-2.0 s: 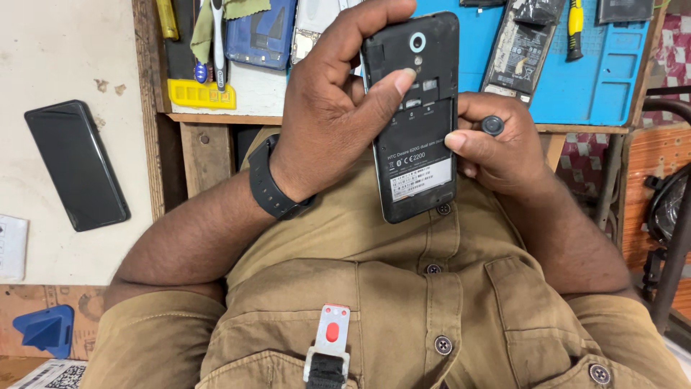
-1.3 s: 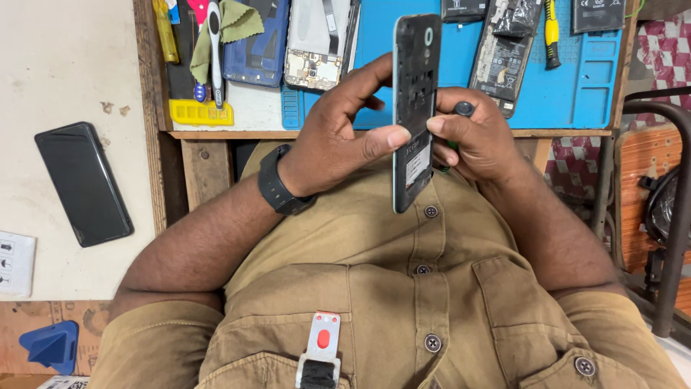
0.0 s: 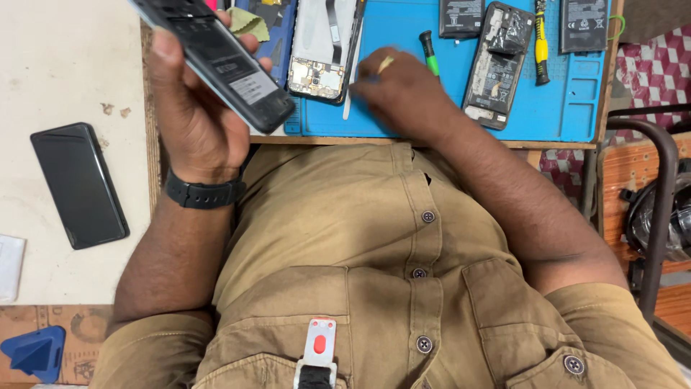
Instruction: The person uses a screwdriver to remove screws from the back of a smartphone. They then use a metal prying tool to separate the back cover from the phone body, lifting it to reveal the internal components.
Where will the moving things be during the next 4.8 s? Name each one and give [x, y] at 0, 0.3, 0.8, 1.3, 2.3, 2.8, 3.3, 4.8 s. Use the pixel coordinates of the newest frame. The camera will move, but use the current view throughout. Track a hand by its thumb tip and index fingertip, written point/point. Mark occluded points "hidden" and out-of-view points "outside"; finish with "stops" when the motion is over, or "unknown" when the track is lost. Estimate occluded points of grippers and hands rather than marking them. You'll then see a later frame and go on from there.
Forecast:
black HTC smartphone with light blue rim: [211, 49] [246, 62] [294, 85] [314, 100] [310, 109] [305, 104] [309, 102] [305, 108]
long silver metal tweezers (prying tool): [352, 78] [352, 78] [372, 76] [383, 90] [415, 222] [406, 210] [403, 211] [433, 205]
left hand: [161, 51]/[209, 22] [213, 58]/[252, 39] [284, 81]/[302, 61] [313, 102]/[309, 66] [332, 136]/[285, 60] [347, 144]/[259, 55] [355, 136]/[259, 54] [285, 113]/[320, 65]
right hand: [367, 95]/[357, 86] [372, 105]/[354, 97] [384, 98]/[365, 88] [398, 93]/[387, 83] [392, 206]/[409, 197] [367, 169]/[374, 166] [369, 158]/[373, 165] [384, 184]/[397, 174]

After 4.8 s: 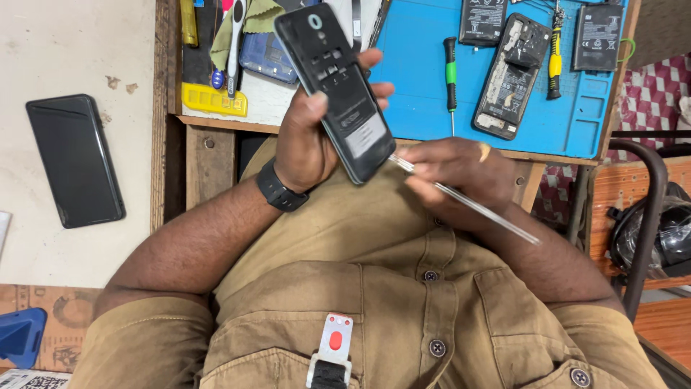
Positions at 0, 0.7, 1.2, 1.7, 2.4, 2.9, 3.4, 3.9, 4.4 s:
black HTC smartphone with light blue rim: [336, 93] [361, 104] [363, 111] [361, 113] [364, 102] [373, 104] [370, 86] [401, 117] [400, 113]
long silver metal tweezers (prying tool): [464, 200] [486, 154] [486, 164] [483, 153] [482, 143] [482, 136] [491, 149] [482, 165] [483, 178]
left hand: [319, 95]/[353, 52] [320, 81]/[386, 79] [325, 86]/[387, 87] [324, 84]/[389, 88] [324, 78]/[392, 81] [333, 78]/[402, 85] [341, 91]/[392, 86] [403, 174]/[392, 73] [404, 174]/[388, 71]
right hand: [410, 177]/[427, 167] [437, 149]/[441, 140] [421, 159]/[431, 150] [423, 162]/[425, 146] [437, 150]/[433, 137] [450, 141]/[444, 131] [451, 145]/[446, 131] [432, 150]/[443, 138] [428, 158]/[440, 149]

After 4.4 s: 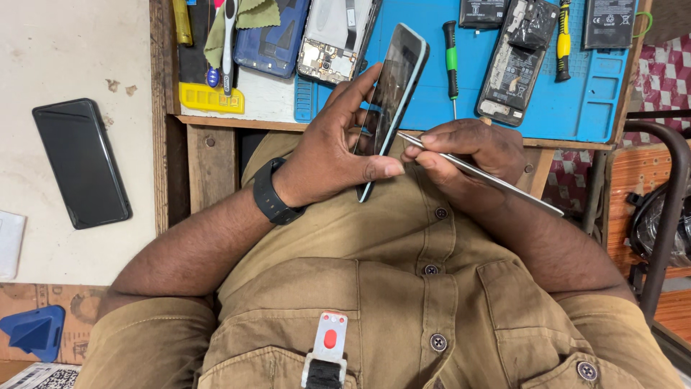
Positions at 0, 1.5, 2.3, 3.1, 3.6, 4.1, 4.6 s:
black HTC smartphone with light blue rim: [392, 108] [378, 93] [380, 95] [377, 101] [377, 101] [383, 106] [382, 107]
long silver metal tweezers (prying tool): [479, 173] [459, 173] [462, 151] [458, 144] [451, 147] [460, 139] [451, 141]
left hand: [397, 171]/[379, 64] [398, 148]/[346, 48] [398, 142]/[354, 57] [394, 137]/[365, 67] [392, 131]/[370, 69] [389, 128]/[376, 84] [390, 132]/[374, 82]
right hand: [422, 154]/[434, 144] [399, 136]/[405, 120] [408, 118]/[411, 116] [405, 115]/[409, 116] [402, 114]/[411, 114] [410, 115]/[425, 128] [404, 114]/[419, 122]

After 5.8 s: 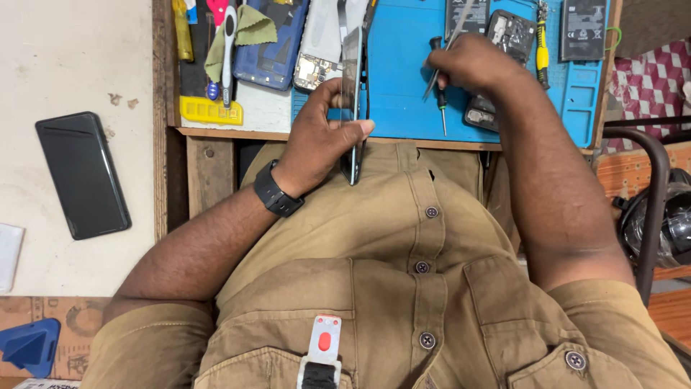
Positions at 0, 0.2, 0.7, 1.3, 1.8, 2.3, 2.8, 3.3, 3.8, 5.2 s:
black HTC smartphone with light blue rim: [355, 104] [356, 104] [372, 109] [384, 116] [386, 122] [386, 123] [385, 123] [385, 117] [390, 109] [366, 83]
long silver metal tweezers (prying tool): [449, 45] [409, 59] [421, 39] stops
left hand: [367, 125]/[356, 86] [366, 125]/[351, 80] [378, 139]/[370, 80] [393, 141]/[391, 90] [393, 150]/[387, 96] [393, 150]/[384, 99] [391, 146]/[384, 95] [398, 140]/[379, 81] [400, 153]/[388, 101] [387, 114]/[366, 75]
right hand: [430, 60]/[445, 83] [409, 56]/[439, 77] [378, 110]/[376, 24] [381, 122]/[377, 26] [391, 127]/[386, 37] [398, 127]/[385, 38] [404, 120]/[384, 36] [403, 115]/[381, 35] [410, 118]/[397, 29] [393, 169]/[374, 92]

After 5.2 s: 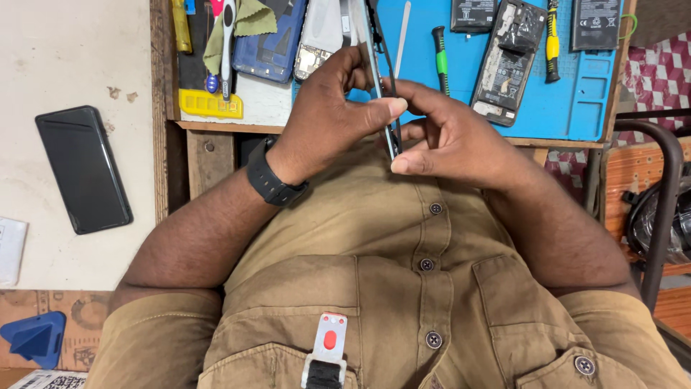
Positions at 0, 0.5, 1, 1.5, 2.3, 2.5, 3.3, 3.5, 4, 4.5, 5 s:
left hand: [396, 109]/[375, 69] [390, 96]/[381, 83] [400, 129]/[389, 68] [397, 134]/[377, 67] [386, 135]/[380, 80] [385, 137]/[379, 79] [362, 102]/[397, 68] [345, 110]/[407, 70] [337, 79]/[401, 78] [346, 83]/[406, 83] [370, 124]/[377, 72]
right hand: [401, 165]/[382, 87] [401, 151]/[376, 96] [396, 156]/[379, 91] [395, 153]/[378, 96] [392, 156]/[370, 103] [391, 155]/[371, 100] [426, 123]/[396, 104] [422, 142]/[400, 110] [411, 150]/[408, 99] [413, 147]/[411, 99] [435, 90]/[450, 72]

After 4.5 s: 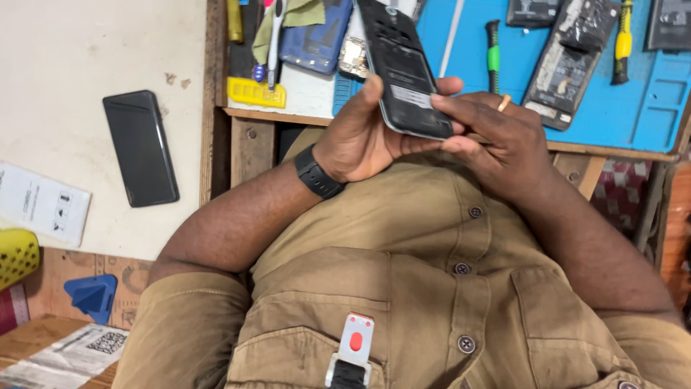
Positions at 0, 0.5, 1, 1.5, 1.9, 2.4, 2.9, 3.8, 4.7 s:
black HTC smartphone with light blue rim: [402, 67] [396, 75] [386, 67] [347, 50] [352, 61] [351, 65] [321, 64] [328, 63] [320, 55]
green and black screwdriver: [493, 64] [493, 64] [485, 60] [582, 119] [535, 210] [520, 197] [463, 183] [525, 146] [453, 165]
left hand: [371, 77]/[437, 76] [396, 119]/[408, 65] [380, 100]/[402, 78] [308, 72]/[385, 42] [306, 76]/[393, 46] [308, 82]/[389, 44] [308, 93]/[366, 45] [323, 95]/[374, 50] [315, 79]/[359, 42]
right hand: [439, 144]/[440, 93] [471, 83]/[488, 64] [477, 76]/[492, 44] [555, 123]/[589, 99] [493, 213]/[540, 189] [476, 203]/[518, 179] [430, 187]/[442, 180] [479, 148]/[488, 129] [421, 168]/[431, 162]

